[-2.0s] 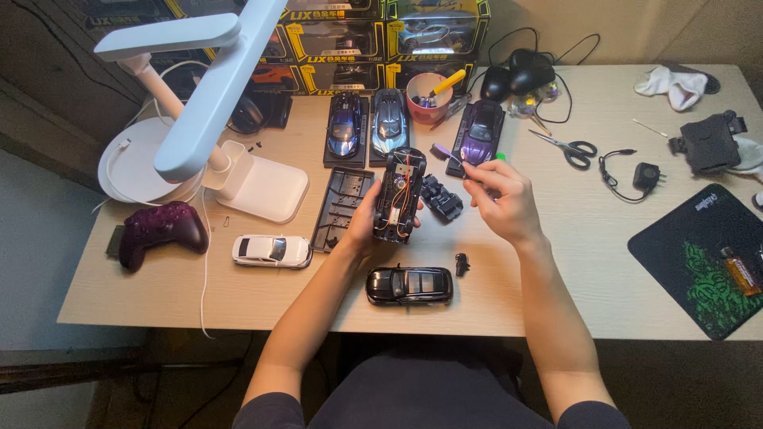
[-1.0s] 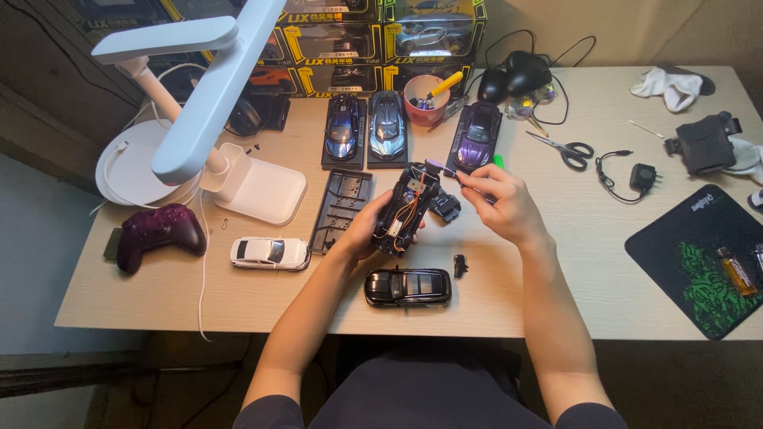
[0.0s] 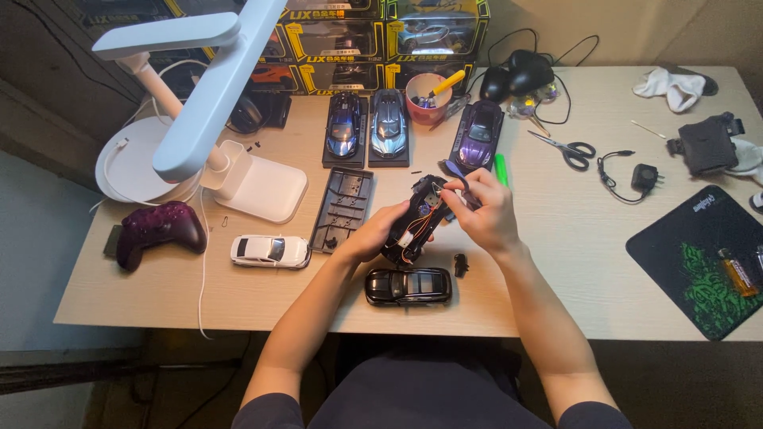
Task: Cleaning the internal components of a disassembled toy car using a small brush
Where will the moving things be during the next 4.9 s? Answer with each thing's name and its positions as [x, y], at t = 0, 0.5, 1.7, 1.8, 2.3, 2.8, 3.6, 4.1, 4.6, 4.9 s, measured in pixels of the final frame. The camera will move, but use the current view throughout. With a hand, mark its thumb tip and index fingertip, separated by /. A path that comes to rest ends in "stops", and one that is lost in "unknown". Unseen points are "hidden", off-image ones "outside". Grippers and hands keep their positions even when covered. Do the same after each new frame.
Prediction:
purple toothbrush: [465, 186] [454, 183] [458, 188] [459, 187] [461, 185] [464, 181] [459, 171] [459, 172] [460, 173] [452, 177]
left hand: [411, 205]/[431, 217] [416, 207]/[437, 214] [420, 210]/[435, 203] [418, 211]/[435, 206] [419, 205]/[437, 213] [420, 209]/[438, 212] [400, 195]/[425, 203] [396, 194]/[420, 202] [399, 193]/[423, 203] [411, 203]/[430, 211]
right hand: [446, 190]/[445, 186] [444, 194]/[445, 187] [450, 196]/[449, 192] [450, 195]/[449, 191] [451, 195]/[451, 191] [448, 193]/[454, 190] [459, 184]/[453, 165] [464, 183]/[456, 166] [463, 184]/[455, 167] [459, 186]/[448, 170]

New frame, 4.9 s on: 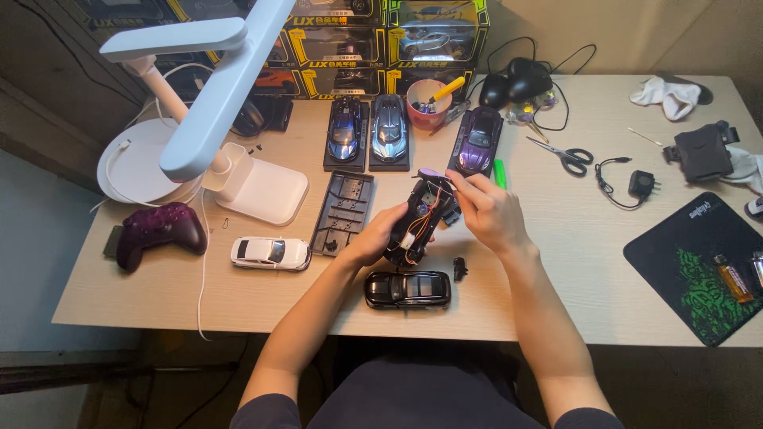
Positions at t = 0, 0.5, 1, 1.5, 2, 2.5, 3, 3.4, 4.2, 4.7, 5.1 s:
black toy car chassis with wires: [417, 222] [418, 222] [409, 210] [409, 211] [387, 191] [380, 190] [384, 191] [385, 192] [390, 182] [395, 186] [406, 195]
purple toothbrush: [452, 182] [450, 182] [460, 175] [460, 175] [463, 172] [429, 201] [434, 189] [429, 207] [425, 204] [425, 205] [433, 195]
left hand: [411, 207]/[430, 215] [409, 208]/[429, 213] [395, 194]/[418, 200] [395, 194]/[421, 202] [368, 180]/[402, 182] [361, 175]/[394, 178] [361, 174]/[397, 185] [365, 178]/[392, 176] [379, 181]/[377, 159] [384, 185]/[384, 163] [392, 190]/[397, 171]
right hand: [458, 191]/[447, 175] [457, 193]/[446, 176] [460, 188]/[454, 170] [459, 188]/[453, 167] [464, 184]/[466, 158] [437, 208]/[422, 192] [443, 202]/[429, 185] [440, 216]/[423, 203] [436, 215]/[426, 202] [436, 215]/[427, 203] [440, 205]/[431, 190]

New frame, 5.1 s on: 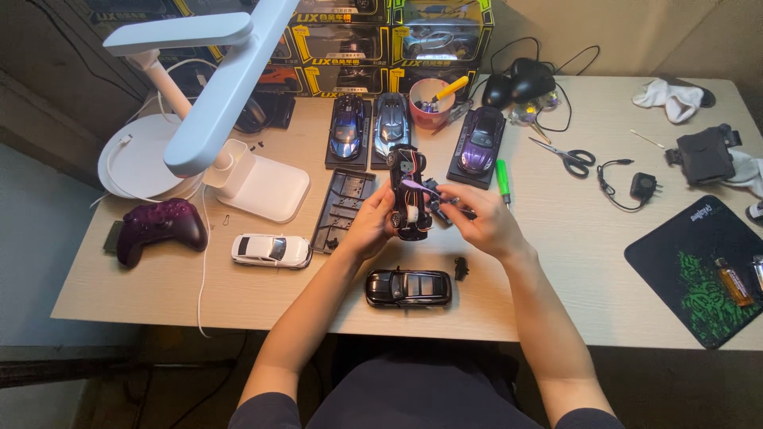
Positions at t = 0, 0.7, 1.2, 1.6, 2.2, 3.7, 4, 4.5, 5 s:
purple toothbrush: [436, 194] [435, 191] [431, 182] [420, 192] [430, 183] [429, 184] [430, 184] [420, 192] [425, 188]
left hand: [395, 189]/[400, 170] [390, 186]/[404, 173] [389, 186]/[409, 180] [376, 182]/[415, 193] [382, 185]/[416, 195] stops

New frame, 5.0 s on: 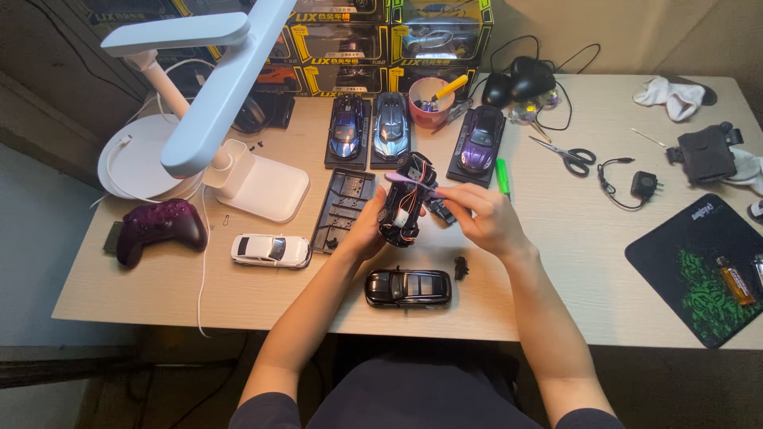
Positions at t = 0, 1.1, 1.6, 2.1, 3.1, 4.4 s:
black toy car chassis with wires: [407, 200] [406, 199] [408, 196] [405, 195] [378, 174] [384, 196]
purple toothbrush: [424, 187] [446, 168] [438, 172] [450, 163] [431, 177] [450, 165]
left hand: [384, 184]/[415, 192] [389, 185]/[415, 184] [403, 198]/[402, 174] [398, 195]/[398, 175] [355, 173]/[385, 161] [369, 182]/[397, 192]
right hand: [443, 199]/[433, 192] [463, 184]/[453, 175] [460, 187]/[448, 178] [467, 180]/[458, 172] [448, 192]/[438, 184] [462, 182]/[456, 173]

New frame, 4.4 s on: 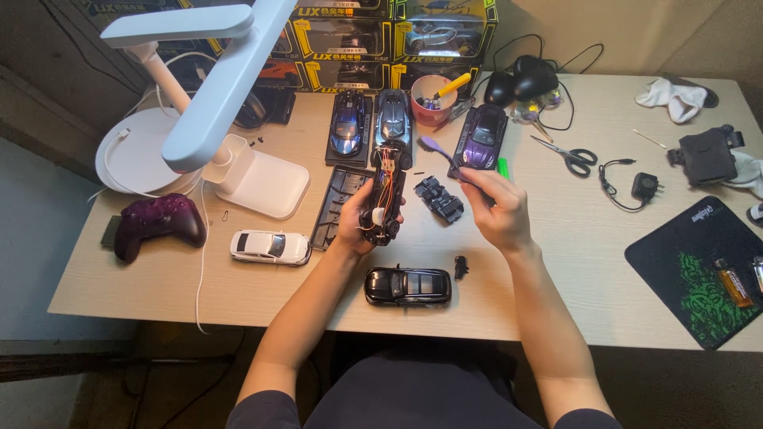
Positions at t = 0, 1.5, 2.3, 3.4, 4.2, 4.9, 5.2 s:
black toy car chassis with wires: [385, 194] [395, 188] [406, 207] [406, 213] [403, 224] stops
purple toothbrush: [453, 164] [468, 153] [460, 171] [468, 168] [446, 215] [459, 202] [458, 195]
black toy car interior seat insert: [439, 199] [439, 199] [439, 196] [436, 180] [402, 199] stops
left hand: [371, 179]/[398, 191] [388, 178]/[402, 175] [404, 200]/[406, 203] [413, 216]/[384, 210] [426, 221]/[391, 170] [418, 212]/[391, 171] [419, 212]/[398, 183]
right hand: [464, 182]/[459, 172] [477, 173]/[475, 164] [437, 209]/[466, 201] [441, 199]/[467, 195] [417, 215]/[433, 220] [417, 218]/[447, 220] [415, 221]/[447, 215]

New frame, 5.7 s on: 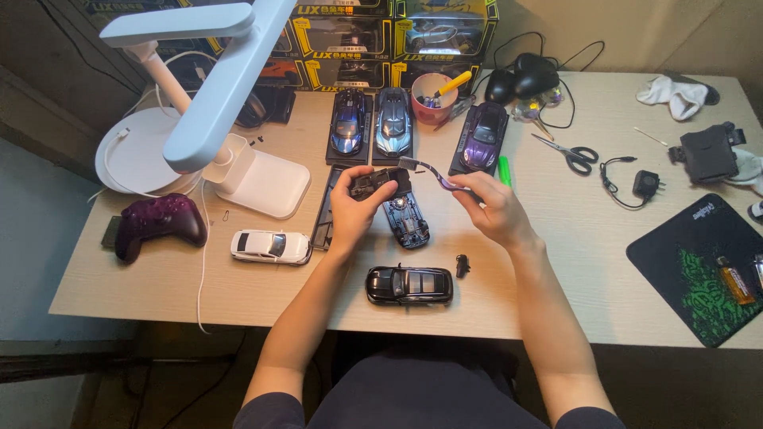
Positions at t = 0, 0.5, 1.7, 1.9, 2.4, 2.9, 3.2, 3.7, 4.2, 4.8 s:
purple toothbrush: [444, 181] [440, 190] [442, 194] [442, 190] [456, 166] [435, 182] [441, 187] [451, 172] [434, 174] [434, 184]
black toy car interior seat insert: [380, 184] [380, 183] [382, 186] [383, 186] [380, 185] [386, 189] [399, 200] [411, 193] [403, 179] [387, 171]
left hand: [394, 184]/[369, 169] [395, 186]/[368, 166] [396, 188]/[370, 167] [398, 189]/[373, 168] [393, 187]/[367, 169] [405, 198]/[373, 168] [420, 215]/[391, 169] [427, 217]/[404, 174] [404, 195]/[396, 180] [394, 189]/[385, 172]
right hand: [453, 190]/[448, 178] [453, 196]/[450, 195] [457, 199]/[455, 200] [458, 196]/[455, 197] [467, 184]/[462, 169] [441, 195]/[436, 180] [433, 205]/[432, 191] [437, 198]/[431, 197] [453, 190]/[441, 175] [442, 197]/[435, 180]

